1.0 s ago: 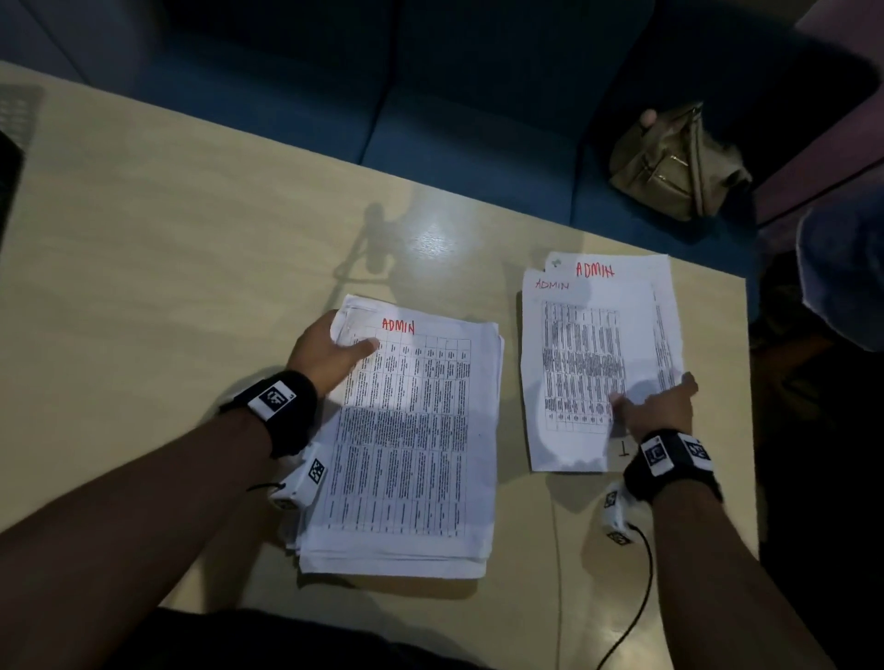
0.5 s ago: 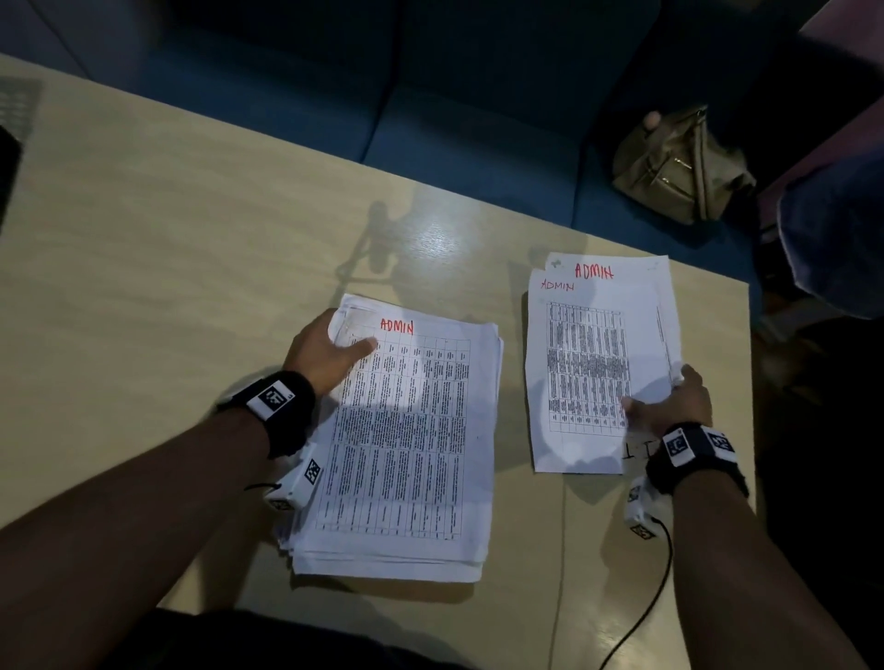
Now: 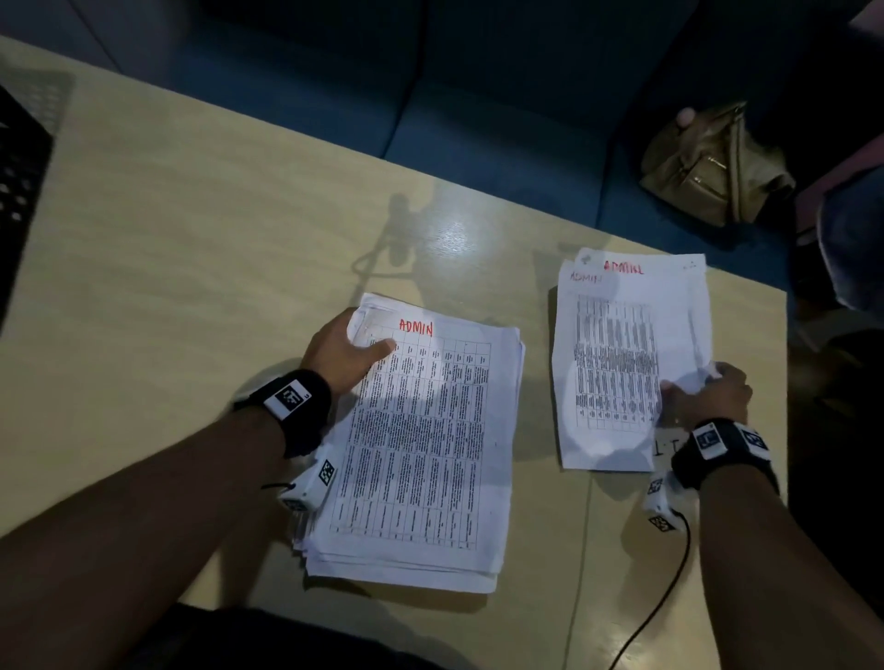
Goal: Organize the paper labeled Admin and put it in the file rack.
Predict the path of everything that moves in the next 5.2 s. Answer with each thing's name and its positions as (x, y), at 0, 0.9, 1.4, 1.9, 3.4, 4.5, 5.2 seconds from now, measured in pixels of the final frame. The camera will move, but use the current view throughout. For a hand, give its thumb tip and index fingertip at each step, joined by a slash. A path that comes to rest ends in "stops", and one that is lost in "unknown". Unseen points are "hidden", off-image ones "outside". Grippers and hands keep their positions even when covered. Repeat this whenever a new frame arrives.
thick stack of Admin papers: (417, 445) (417, 445) (417, 445) (412, 454) (439, 341) (405, 319) (299, 268)
thin sheaf of Admin papers: (630, 359) (613, 325) (434, 442) (421, 440) hidden hidden hidden
left hand: (394, 341)/(381, 320) (394, 335)/(372, 306) (373, 310)/(382, 323) (382, 302)/(395, 296) (382, 264)/(385, 241) (268, 283)/(314, 253) (150, 272)/(111, 263)
right hand: (663, 387)/(715, 377) (673, 383)/(663, 372) (498, 460)/(514, 444) (512, 401)/(511, 419) (493, 320)/(527, 305) (421, 328)/(493, 274) (316, 273)/(369, 245)

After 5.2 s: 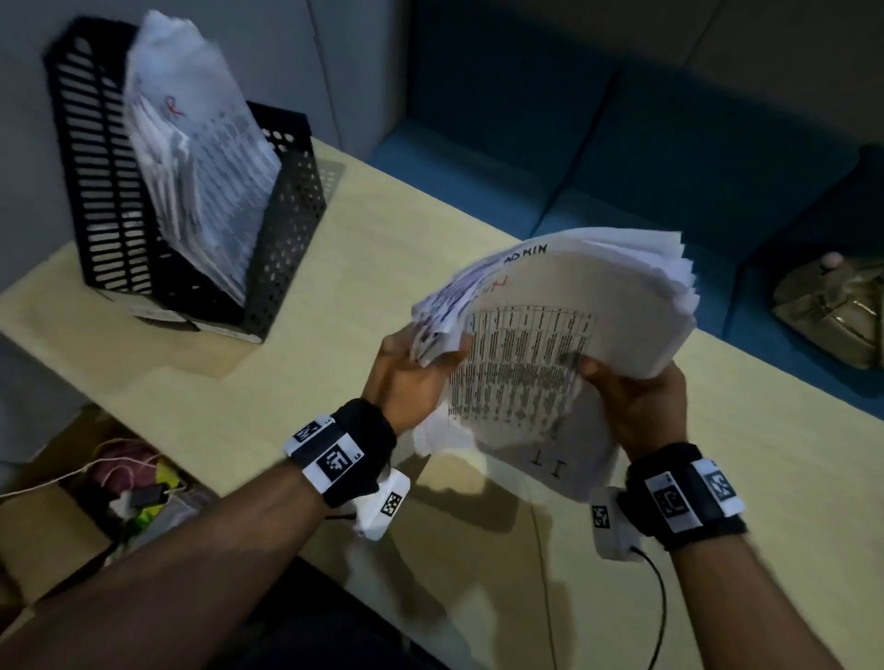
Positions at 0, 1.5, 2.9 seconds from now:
thick stack of Admin papers: (546, 345) outside (115, 121)
left hand: (463, 330)/(462, 324) outside (129, 217)/(96, 183)
right hand: (575, 355)/(599, 338) (66, 152)/(82, 111) (133, 268)/(119, 248)

